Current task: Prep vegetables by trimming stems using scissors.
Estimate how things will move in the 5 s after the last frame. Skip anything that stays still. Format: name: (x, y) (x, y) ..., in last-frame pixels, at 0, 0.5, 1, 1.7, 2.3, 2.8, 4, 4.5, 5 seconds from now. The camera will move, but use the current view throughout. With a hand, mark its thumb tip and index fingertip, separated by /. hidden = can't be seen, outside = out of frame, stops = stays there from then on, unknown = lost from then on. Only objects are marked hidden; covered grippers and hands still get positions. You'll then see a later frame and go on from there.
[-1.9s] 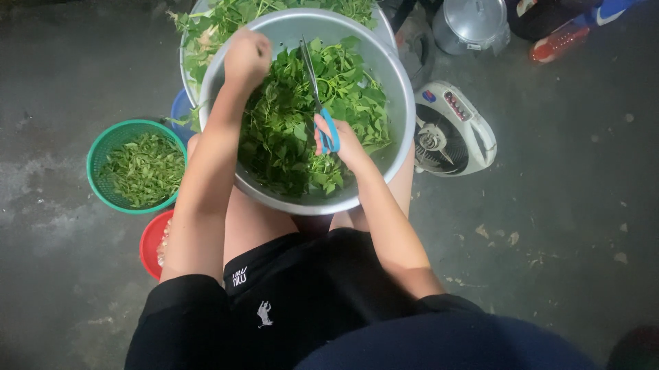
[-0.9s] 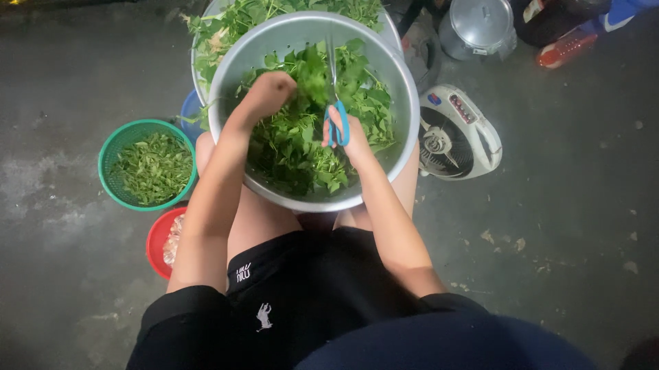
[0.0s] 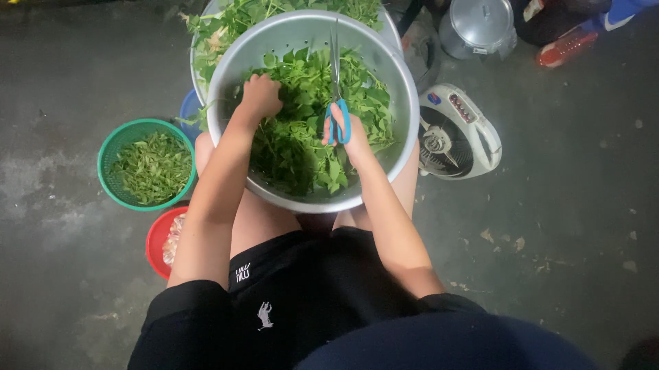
blue-handled scissors: (337, 95) (338, 94) (359, 89) (359, 87) (315, 108) (323, 103) (324, 103) (320, 104) (318, 106)
long leafy green sprig: hidden (300, 68) (313, 53) (303, 78) (296, 26) (332, 61) (325, 55) (291, 29) (299, 34)
left hand: (279, 102)/(278, 91) (271, 90)/(268, 78) (267, 79)/(264, 77) (263, 88)/(265, 88) (268, 61)/(267, 58) (292, 79)/(294, 82) (288, 75)/(290, 78) (265, 60)/(266, 61) (269, 60)/(271, 61)
right hand: (335, 104)/(327, 126) (336, 103)/(328, 126) (353, 97)/(336, 120) (352, 97)/(337, 113) (313, 120)/(315, 140) (320, 112)/(318, 132) (320, 111)/(318, 135) (317, 115)/(320, 138) (315, 117)/(321, 140)

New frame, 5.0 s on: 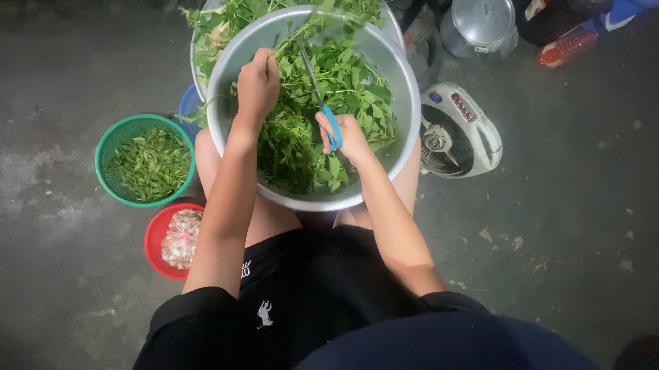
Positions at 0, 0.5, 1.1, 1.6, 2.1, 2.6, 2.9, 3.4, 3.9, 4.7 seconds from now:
blue-handled scissors: (321, 103) (325, 101) (331, 98) (331, 99) (323, 100) (322, 101) (322, 100) (322, 100) (314, 104) (312, 113)
long leafy green sprig: (303, 29) (307, 36) (318, 57) (308, 58) (289, 49) (284, 52) (284, 51) (284, 51) (277, 44) (288, 68)
left hand: (271, 56)/(273, 57) (277, 61)/(279, 59) (291, 75)/(292, 73) (285, 68)/(285, 70) (271, 64)/(276, 67) (266, 63)/(276, 71) (264, 63)/(275, 70) (265, 65)/(276, 70) (270, 59)/(275, 61) (284, 70)/(287, 70)
right hand: (318, 114)/(323, 137) (322, 111)/(326, 134) (329, 104)/(328, 128) (329, 105)/(329, 130) (327, 111)/(325, 136) (328, 112)/(327, 136) (329, 111)/(328, 136) (330, 110)/(330, 134) (314, 121)/(324, 141) (307, 129)/(328, 145)

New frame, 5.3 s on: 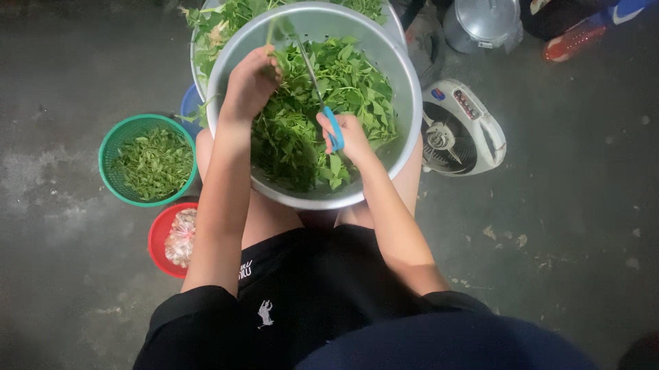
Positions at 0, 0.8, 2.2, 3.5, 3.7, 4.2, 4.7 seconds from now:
blue-handled scissors: (321, 102) (338, 91) (316, 105) (320, 105) (324, 102) (314, 108) (311, 112)
leafy green sprig: hidden hidden (297, 38) (284, 56) (281, 54) (279, 58) (289, 73)
left hand: (266, 56)/(274, 52) (266, 46)/(265, 44) (263, 51)/(267, 56) (263, 63)/(265, 56) (259, 61)/(261, 54) (262, 61)/(263, 55) (276, 72)/(281, 67)
right hand: (319, 115)/(326, 136) (335, 103)/(332, 122) (316, 119)/(320, 139) (319, 117)/(324, 138) (323, 114)/(327, 136) (313, 122)/(322, 143) (309, 125)/(322, 144)

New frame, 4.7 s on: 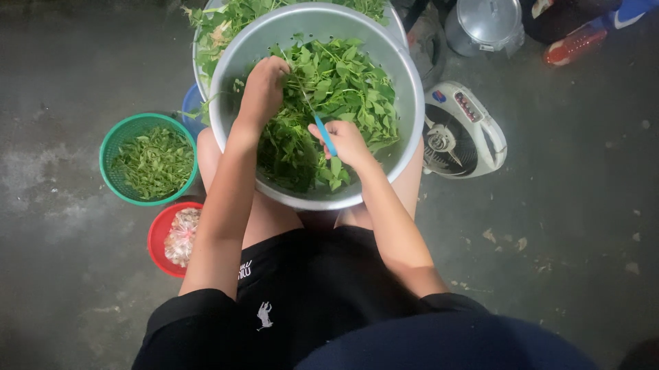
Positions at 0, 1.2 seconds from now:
leafy green sprig: (291, 74) (274, 47)
left hand: (279, 73)/(284, 69) (264, 42)/(261, 40)

